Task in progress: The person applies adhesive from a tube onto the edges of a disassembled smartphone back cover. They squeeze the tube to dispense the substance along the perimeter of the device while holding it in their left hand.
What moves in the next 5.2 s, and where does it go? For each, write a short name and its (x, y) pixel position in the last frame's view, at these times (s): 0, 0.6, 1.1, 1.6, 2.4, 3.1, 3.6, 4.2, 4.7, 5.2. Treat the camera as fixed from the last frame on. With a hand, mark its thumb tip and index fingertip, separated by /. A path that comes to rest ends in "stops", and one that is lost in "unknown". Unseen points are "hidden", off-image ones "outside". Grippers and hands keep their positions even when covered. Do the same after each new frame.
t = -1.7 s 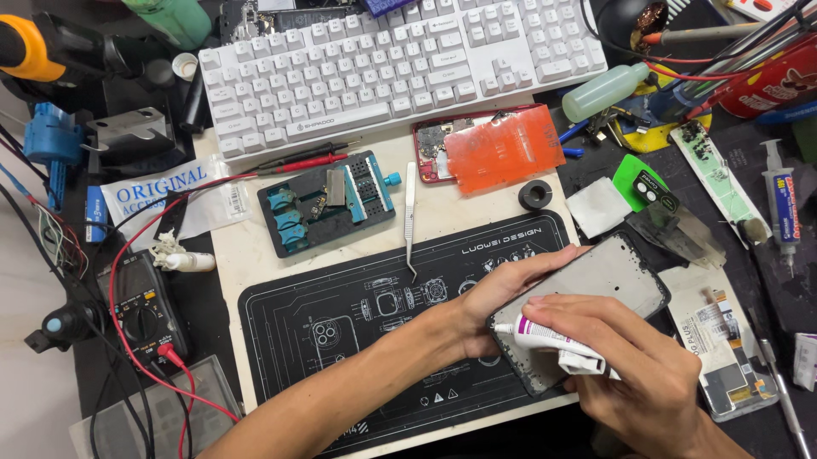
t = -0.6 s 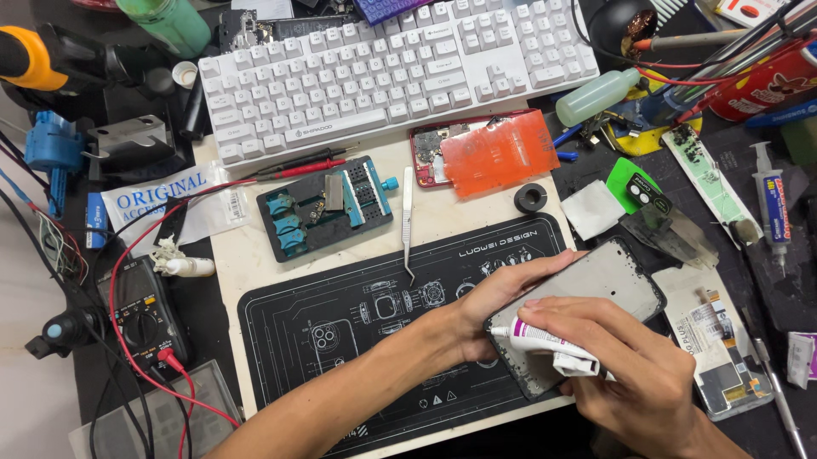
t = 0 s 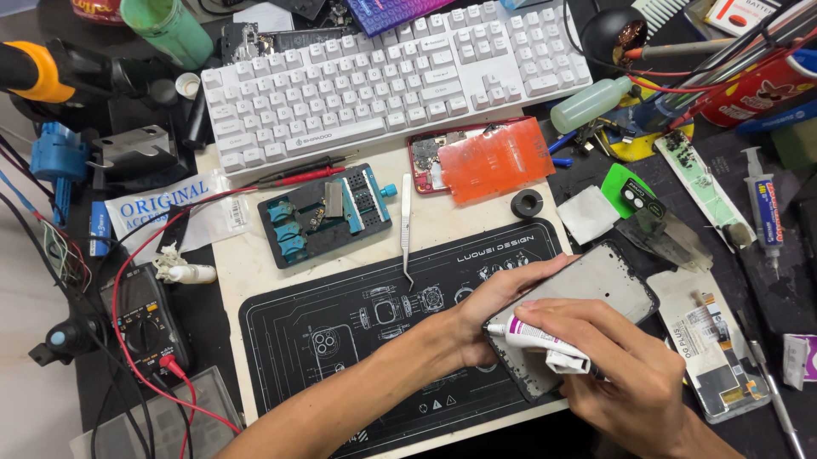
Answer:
gray phone frame with black edges: (571, 319) (569, 316) (567, 315) (568, 316) (566, 313) (566, 311) (565, 310) (556, 298) stops
white and purple adhesive tube: (540, 342) (537, 337) (537, 338) (539, 338) (540, 337) (543, 336) (540, 334) (546, 328) stops
left hand: (560, 259)/(594, 282) (558, 257)/(590, 285) (558, 256)/(587, 290) (557, 256)/(588, 290) (554, 255)/(586, 285) (554, 254)/(586, 287) (553, 252)/(588, 281) (537, 241)/(580, 262) stops

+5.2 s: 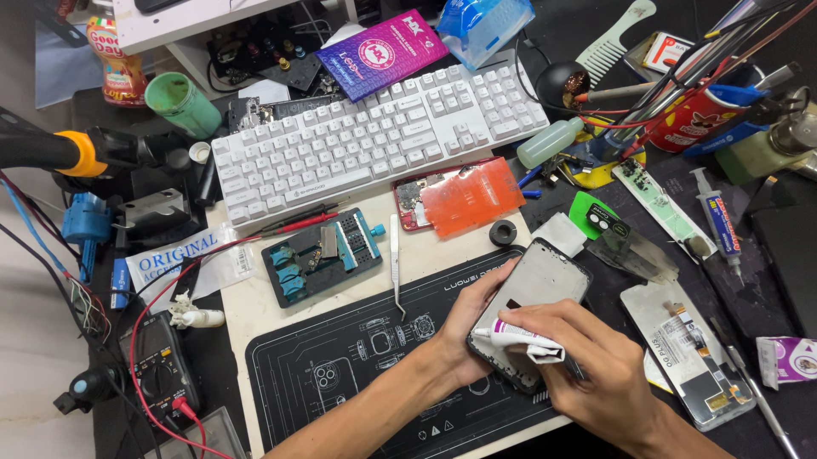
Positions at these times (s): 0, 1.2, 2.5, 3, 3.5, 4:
left hand: (508, 263)/(549, 279) (498, 266)/(538, 258) stops

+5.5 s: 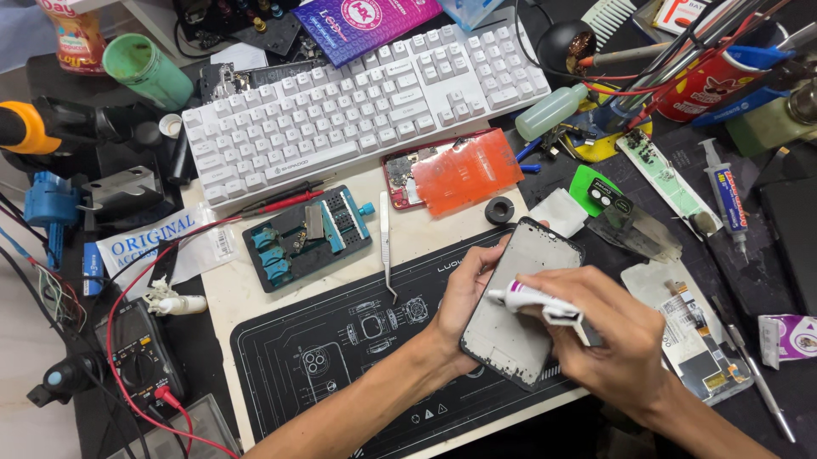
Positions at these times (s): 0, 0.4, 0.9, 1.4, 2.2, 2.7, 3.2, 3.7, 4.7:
gray phone frame with black edges: (521, 303) (521, 327) (522, 334) stops
white and purple adhesive tube: (535, 301) (620, 220) (578, 251) (574, 253) (572, 252) stops
left hand: (498, 245)/(539, 237) (501, 241)/(553, 258) (504, 244)/(569, 275) (503, 245)/(571, 275) (504, 246)/(569, 278) (505, 249)/(568, 288) stops
right hand: (547, 306)/(533, 274) (605, 230)/(603, 198) (569, 258)/(571, 225) (569, 261)/(570, 227) (567, 261)/(568, 227) (563, 264)/(567, 229) stops

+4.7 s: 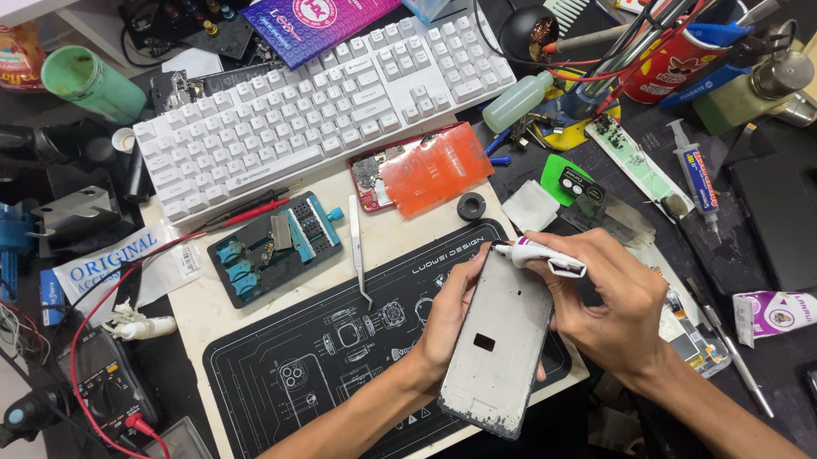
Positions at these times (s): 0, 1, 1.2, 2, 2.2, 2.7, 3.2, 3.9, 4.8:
gray phone frame with black edges: (498, 339) (497, 338) (497, 338) (494, 334) (486, 327) stops
white and purple adhesive tube: (540, 254) (540, 258) (540, 258) (542, 260) (524, 304) (484, 385) (482, 381) (485, 372) (486, 364)
left hand: (477, 248)/(543, 282) (476, 247)/(543, 280) (477, 249)/(544, 280) (474, 247)/(537, 275) (462, 249)/(516, 255) (463, 246)/(512, 248) (464, 243)/(510, 251) stops
right hand: (536, 265)/(535, 233) (533, 267)/(531, 237) (534, 264)/(532, 236) (535, 269)/(531, 235) (522, 306)/(514, 275) (489, 377)/(477, 349) (489, 372)/(476, 345) (492, 369)/(478, 341) (495, 361)/(479, 332)

